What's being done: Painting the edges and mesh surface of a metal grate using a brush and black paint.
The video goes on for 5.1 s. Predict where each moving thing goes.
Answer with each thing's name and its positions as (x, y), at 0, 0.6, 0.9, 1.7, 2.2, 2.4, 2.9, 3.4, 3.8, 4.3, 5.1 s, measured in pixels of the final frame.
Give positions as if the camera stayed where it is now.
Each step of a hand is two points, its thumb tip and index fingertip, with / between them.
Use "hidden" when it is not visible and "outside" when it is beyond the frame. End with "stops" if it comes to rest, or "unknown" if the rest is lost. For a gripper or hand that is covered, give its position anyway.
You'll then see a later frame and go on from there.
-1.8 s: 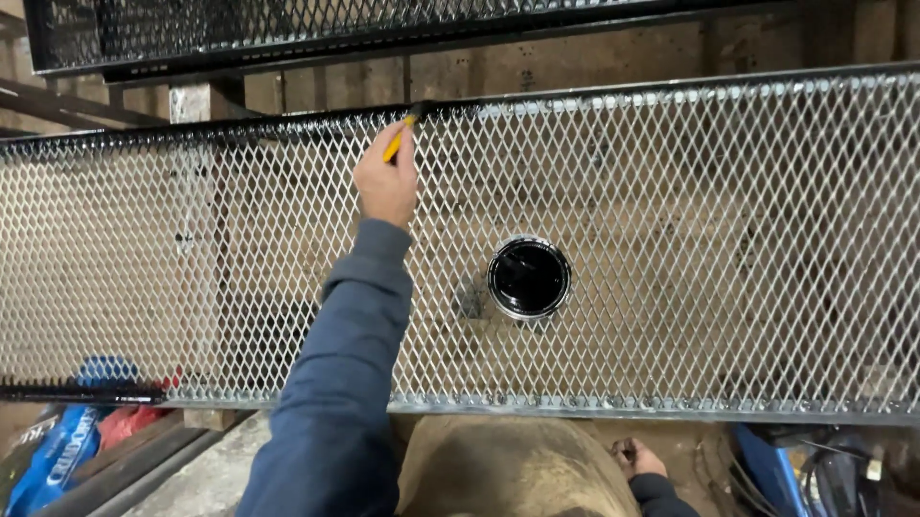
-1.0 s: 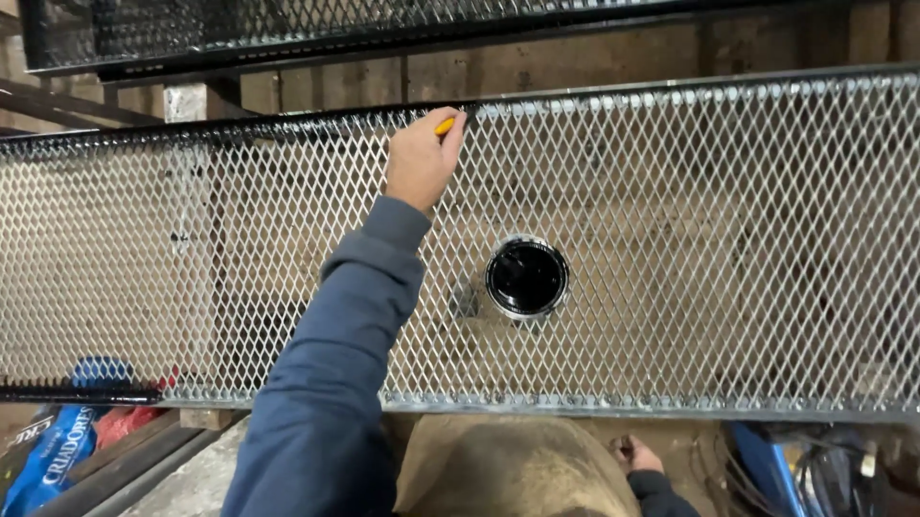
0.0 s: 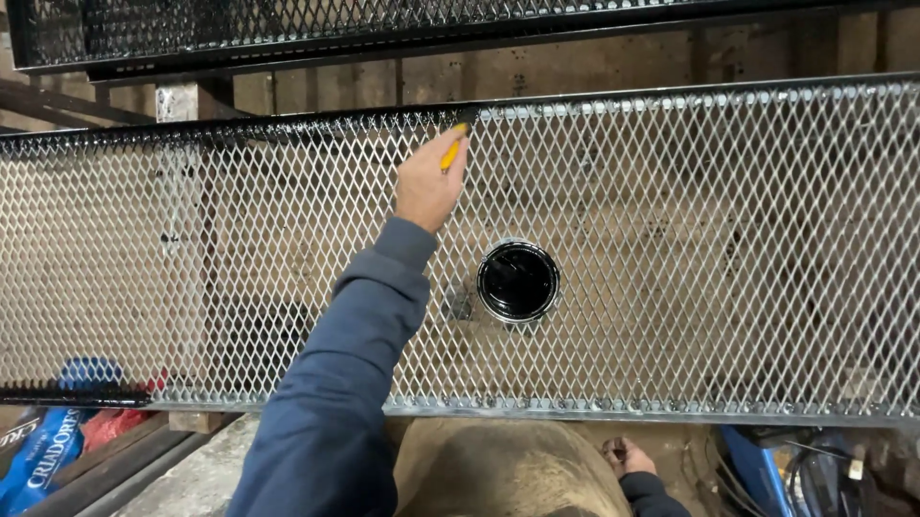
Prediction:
yellow-handled paintbrush: (459, 138) (464, 118) (403, 125) (455, 129) (431, 144) (400, 135) (394, 122) (385, 127) (544, 226) (559, 238) (553, 235)
left hand: (464, 144)/(461, 128) (470, 114)/(465, 112) (411, 115)/(404, 125) (460, 142)/(457, 120) (433, 154)/(433, 132) (407, 135)/(398, 121) (409, 118)/(404, 118) (392, 125)/(384, 123) (542, 232)/(549, 212) (563, 246)/(560, 231) (553, 242)/(551, 228)
right hand: (603, 449)/(604, 443) (607, 452)/(612, 441) (605, 453)/(606, 447) (604, 450)/(606, 446) (610, 456)/(608, 447) (612, 454)/(610, 446) (608, 453)/(611, 448) (616, 452)/(621, 450) (608, 442)/(617, 445) (611, 457)/(615, 456) (609, 456)/(613, 457)

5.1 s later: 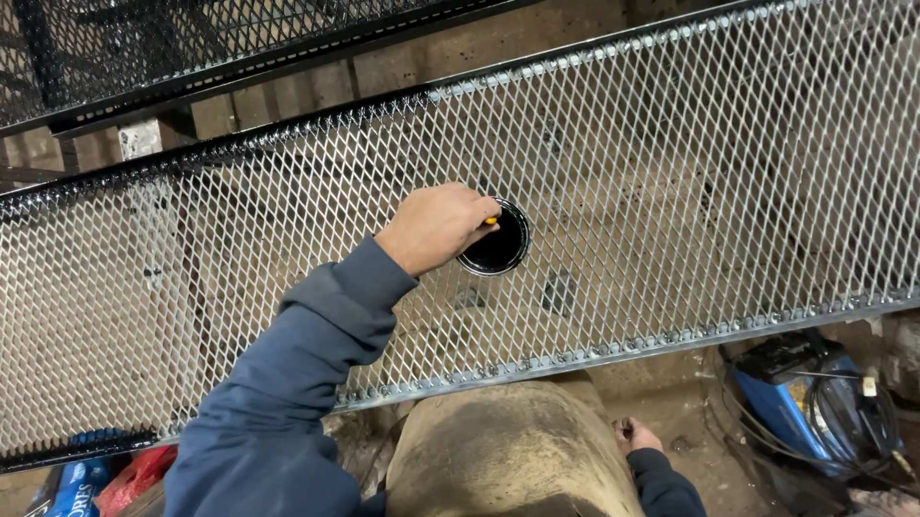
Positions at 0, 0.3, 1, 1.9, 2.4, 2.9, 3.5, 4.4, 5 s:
yellow-handled paintbrush: (493, 220) (475, 212) (377, 126) (385, 102) (382, 97) (367, 124) (370, 140) (388, 133) (344, 130)
left hand: (495, 226)/(491, 213) (482, 227)/(475, 216) (366, 125)/(370, 120) (395, 92)/(386, 97) (394, 87)/(387, 92) (371, 127)/(365, 116) (383, 144)/(373, 129) (398, 138)/(387, 125) (356, 114)/(353, 120)
right hand: (613, 426)/(618, 426) (613, 424)/(620, 425) (623, 428)/(628, 425) (620, 429)/(621, 427) (623, 428)/(621, 421) (636, 404)/(630, 408) (628, 419)/(628, 411) (645, 401)/(634, 405) (623, 420)/(627, 412)

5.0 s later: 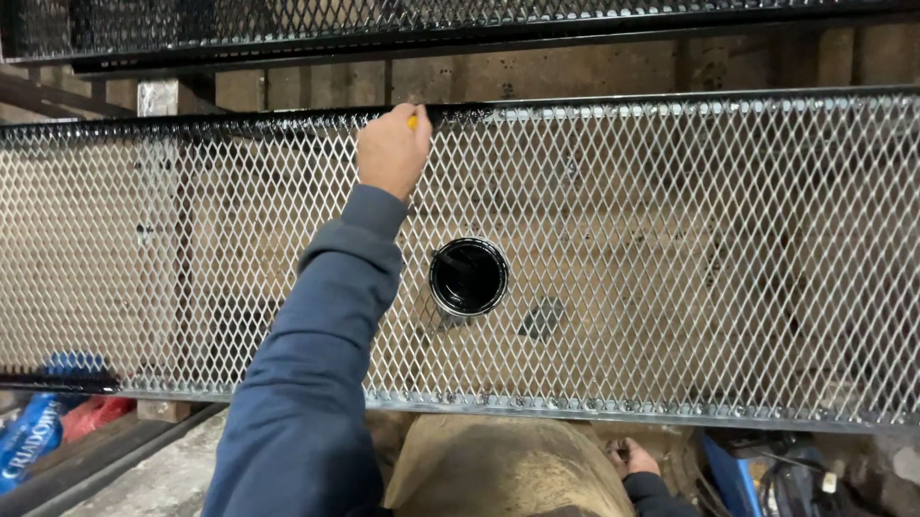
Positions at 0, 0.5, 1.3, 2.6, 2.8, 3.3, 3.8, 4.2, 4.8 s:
yellow-handled paintbrush: (413, 121) (422, 120) (458, 125) (426, 120) (434, 119) (434, 116) (500, 221) (535, 242) (535, 232)
left hand: (429, 108)/(423, 112) (429, 108)/(422, 114) (468, 119)/(465, 115) (424, 126)/(420, 112) (428, 122)/(429, 115) (432, 116)/(435, 109) (500, 236)/(495, 208) (539, 255)/(537, 242) (539, 240)/(532, 228)

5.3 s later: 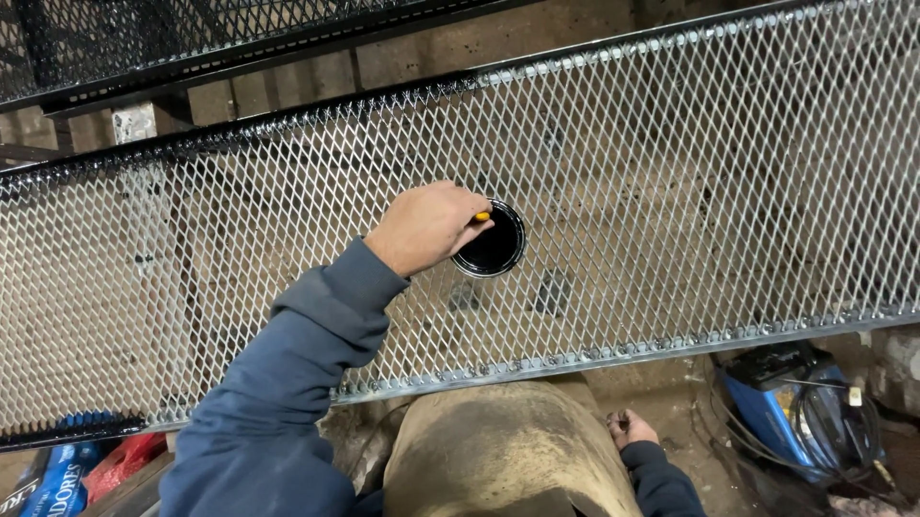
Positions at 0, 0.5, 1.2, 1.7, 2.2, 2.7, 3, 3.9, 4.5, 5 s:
yellow-handled paintbrush: (483, 217) (474, 217) (419, 98) (442, 69) (439, 76) (421, 88) (422, 105) (435, 118) (440, 113) (453, 82)
left hand: (489, 226)/(480, 213) (480, 227)/(479, 216) (412, 89)/(416, 89) (449, 61)/(445, 60) (450, 72)/(438, 73) (429, 82)/(419, 85) (430, 106)/(426, 94) (447, 127)/(439, 109) (452, 108)/(430, 117) (466, 73)/(464, 74)
right hand: (610, 421)/(611, 418) (613, 420)/(620, 418) (614, 420)/(624, 419) (612, 443)/(612, 439) (612, 433)/(614, 433) (622, 426)/(626, 419) (619, 424)/(620, 421) (619, 421)/(621, 418) (615, 424)/(614, 420) (611, 423)/(612, 416)

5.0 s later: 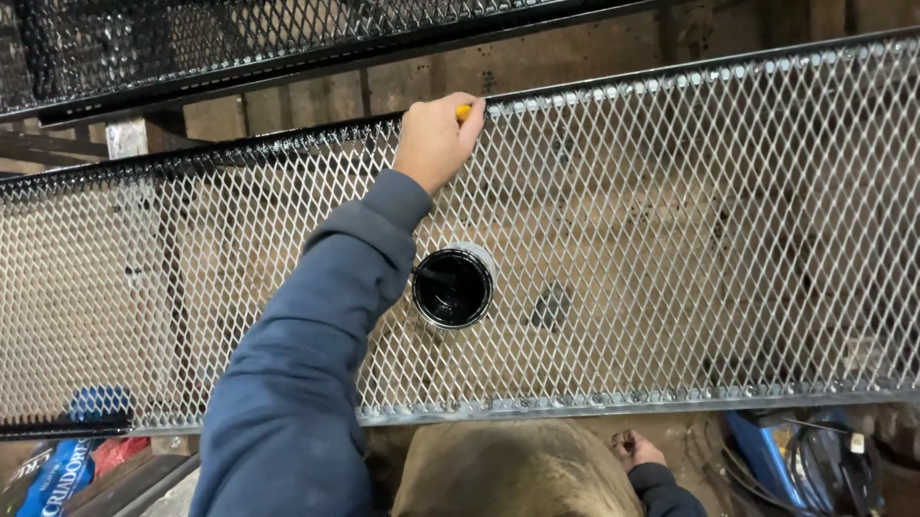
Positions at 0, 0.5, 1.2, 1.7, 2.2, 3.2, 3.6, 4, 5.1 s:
yellow-handled paintbrush: (467, 111) (462, 113) (407, 106) (389, 128) (354, 141) (339, 284) (378, 269) (547, 280) (587, 257)
open can of black paint: (454, 286) (454, 286) (454, 286) (454, 286) (454, 286) (502, 274) (602, 255) (645, 257) (645, 257)
left hand: (481, 103)/(478, 103) (471, 104)/(469, 103) (399, 101)/(408, 98) (382, 117)/(388, 120) (359, 131)/(356, 132) (321, 304)/(325, 287) (361, 295)/(364, 273) (533, 298)/(532, 279) (601, 260)/(590, 251)
right hand: (614, 443)/(615, 436) (611, 438)/(617, 433) (615, 428)/(620, 425) (619, 431)/(619, 424) (644, 424)/(635, 422) (512, 315)/(557, 230) (587, 286)/(665, 214) (617, 329)/(710, 274) (622, 442)/(620, 434)

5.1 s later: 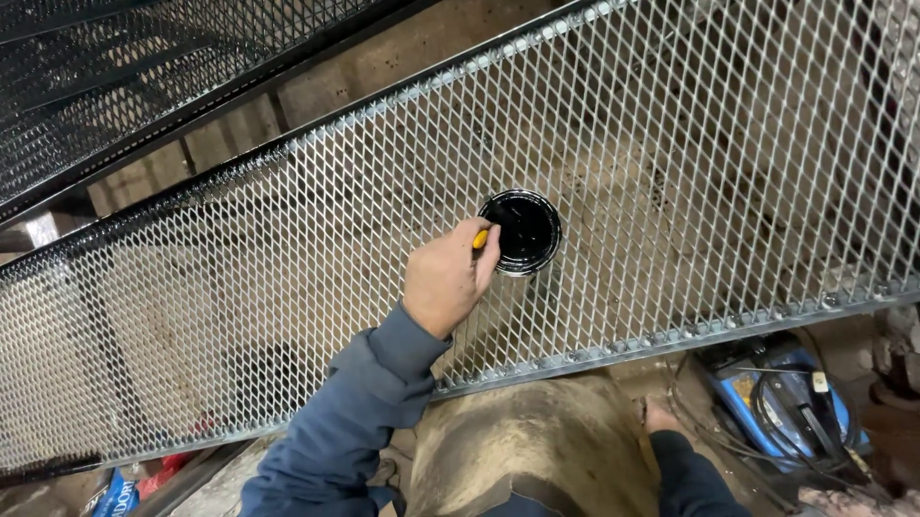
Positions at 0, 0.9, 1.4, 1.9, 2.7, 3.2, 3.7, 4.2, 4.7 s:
yellow-handled paintbrush: (484, 234) (483, 239) (422, 262) (237, 171) (275, 124) (285, 121) (276, 119) (261, 142) (235, 149)
left hand: (499, 235)/(487, 227) (498, 238)/(486, 231) (378, 264)/(391, 263) (225, 171)/(232, 165) (282, 114)/(277, 119) (290, 107)/(285, 114) (281, 110)/(275, 120) (261, 130)/(253, 143) (239, 140)/(239, 144)
right hand: (642, 404)/(640, 395) (646, 406)/(644, 395) (656, 393)/(654, 398) (659, 410)/(663, 409) (656, 429)/(647, 435) (649, 436)/(655, 418) (647, 439)/(650, 422) (650, 424)/(650, 422) (650, 414)/(660, 412)

